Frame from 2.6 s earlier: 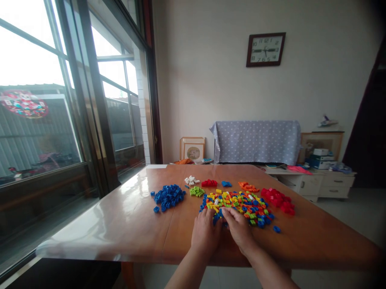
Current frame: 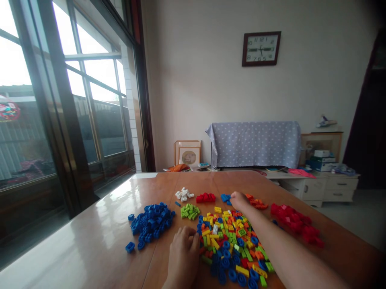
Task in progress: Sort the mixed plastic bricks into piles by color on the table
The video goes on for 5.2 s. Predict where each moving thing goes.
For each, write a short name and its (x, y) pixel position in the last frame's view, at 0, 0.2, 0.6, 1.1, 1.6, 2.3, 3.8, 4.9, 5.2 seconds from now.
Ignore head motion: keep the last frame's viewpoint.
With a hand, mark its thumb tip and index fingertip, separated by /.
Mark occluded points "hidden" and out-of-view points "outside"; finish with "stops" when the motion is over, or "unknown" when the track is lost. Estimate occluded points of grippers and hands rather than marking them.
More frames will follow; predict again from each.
handful of blue bricks: hidden hidden hidden hidden hidden hidden (288, 264) (205, 239) (144, 243)
left hand: (196, 234)/(197, 239) (195, 235)/(196, 238) (185, 229)/(189, 229) (184, 229)/(188, 228) (187, 230)/(191, 229) (191, 230)/(194, 231) (295, 280)/(283, 269) (206, 248)/(208, 243) (150, 255)/(155, 247)
right hand: (233, 201)/(231, 200) (233, 201)/(231, 199) (229, 204)/(227, 204) (210, 249)/(206, 240) (257, 231)/(249, 224) (289, 261)/(286, 257) (299, 262)/(288, 249) (301, 268)/(291, 251) (294, 265)/(287, 251)

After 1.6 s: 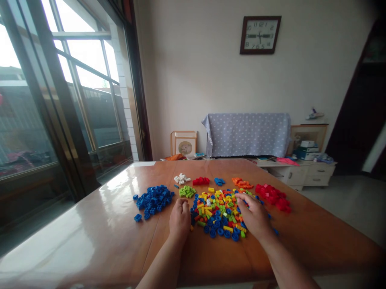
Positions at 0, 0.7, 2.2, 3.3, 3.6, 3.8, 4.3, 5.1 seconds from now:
handful of blue bricks: hidden hidden (261, 221) (199, 208) (149, 213) (147, 213) (152, 214) (157, 211)
left hand: (185, 203)/(188, 203) (188, 203)/(191, 204) (264, 230)/(257, 225) (200, 214)/(202, 211) (155, 222)/(159, 216) (149, 222)/(152, 215) (150, 216)/(152, 209) (153, 215)/(156, 207)
right hand: (240, 200)/(235, 196) (263, 220)/(261, 218) (269, 220)/(262, 213) stops

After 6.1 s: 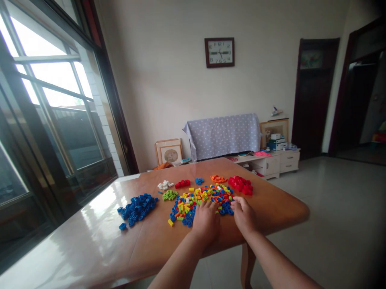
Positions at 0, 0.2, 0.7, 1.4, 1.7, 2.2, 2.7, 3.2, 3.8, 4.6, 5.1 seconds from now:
handful of blue bricks: (227, 209) (228, 203) (228, 204) (228, 205) (199, 208) (153, 214) (146, 215) (147, 213) hidden hidden hidden
left hand: (217, 214)/(220, 209) (231, 214)/(232, 210) (233, 215)/(233, 213) (231, 218)/(232, 215) (226, 211)/(226, 208) (155, 216)/(156, 216) (147, 220)/(148, 218) (144, 221)/(148, 216) (150, 219)/(152, 211) (206, 226)/(204, 222) (206, 227)/(205, 223)
right hand: (236, 202)/(232, 199) (237, 201)/(233, 198) (236, 202)/(234, 199) (236, 201)/(234, 199) (236, 203)/(235, 200) (234, 205)/(234, 202) (233, 205)/(234, 203) (233, 205)/(233, 203) (233, 205)/(232, 202) (223, 212)/(223, 212) (222, 215)/(223, 214)

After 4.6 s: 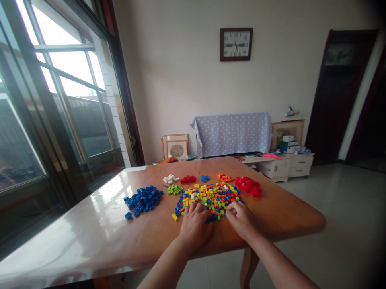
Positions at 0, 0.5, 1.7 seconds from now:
left hand: (212, 224)/(210, 220) (212, 226)/(211, 222) (175, 212)/(177, 207)

